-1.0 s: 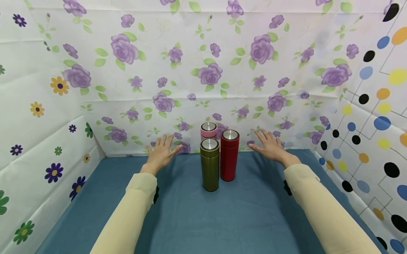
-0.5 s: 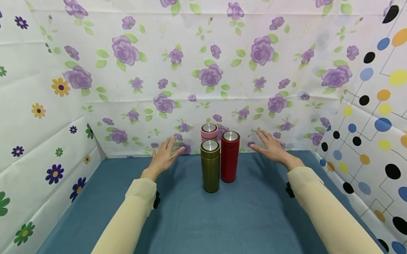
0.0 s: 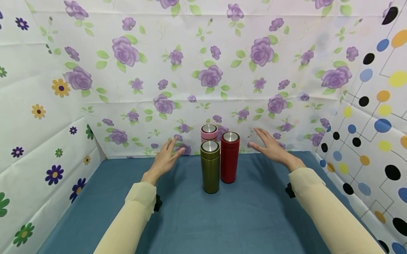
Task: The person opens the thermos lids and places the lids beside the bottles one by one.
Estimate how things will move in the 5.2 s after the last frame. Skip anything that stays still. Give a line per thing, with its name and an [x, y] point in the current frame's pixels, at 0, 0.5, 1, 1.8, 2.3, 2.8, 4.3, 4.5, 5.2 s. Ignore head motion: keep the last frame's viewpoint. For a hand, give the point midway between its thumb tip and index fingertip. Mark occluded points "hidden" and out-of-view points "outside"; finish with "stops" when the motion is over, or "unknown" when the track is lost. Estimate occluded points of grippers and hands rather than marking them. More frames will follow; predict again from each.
left hand: [179, 142] [177, 140] [177, 138] [183, 141] [189, 146] [194, 150] [205, 154] [206, 155] [208, 156]

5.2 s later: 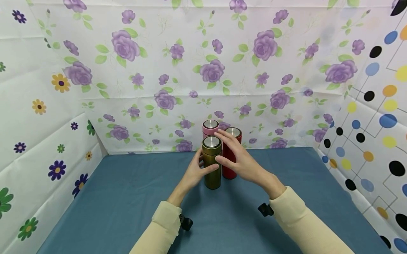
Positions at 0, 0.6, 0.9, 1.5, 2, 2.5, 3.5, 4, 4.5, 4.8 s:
olive green thermos body: [212, 171] [213, 171] [213, 170] [213, 171] [213, 171] [212, 170] [214, 174] [216, 177] stops
left hand: [210, 152] [211, 154] [212, 155] [212, 156] [213, 156] [213, 154] [215, 157] [217, 158] [218, 160] [219, 162]

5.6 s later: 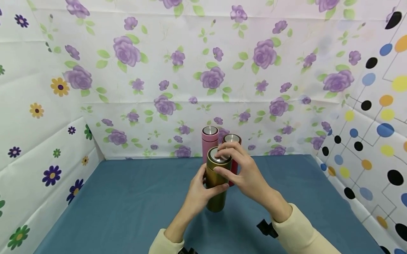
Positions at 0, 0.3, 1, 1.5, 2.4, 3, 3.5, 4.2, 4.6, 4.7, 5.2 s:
left hand: [219, 170] [219, 171] [221, 171] [222, 173] [222, 174] [223, 176] [221, 173] [224, 180] [222, 176] stops
right hand: [213, 162] [214, 165] [216, 164] [217, 161] [218, 163] [219, 164] [214, 161] [219, 170] [218, 165] stops

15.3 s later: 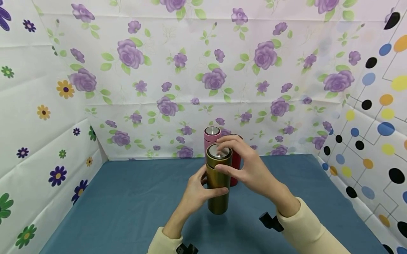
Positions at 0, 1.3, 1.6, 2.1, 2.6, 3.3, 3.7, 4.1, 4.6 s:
right hand: [214, 160] [211, 162] [214, 163] [211, 160] [216, 163] [211, 162] [217, 163] [222, 161] [223, 158]

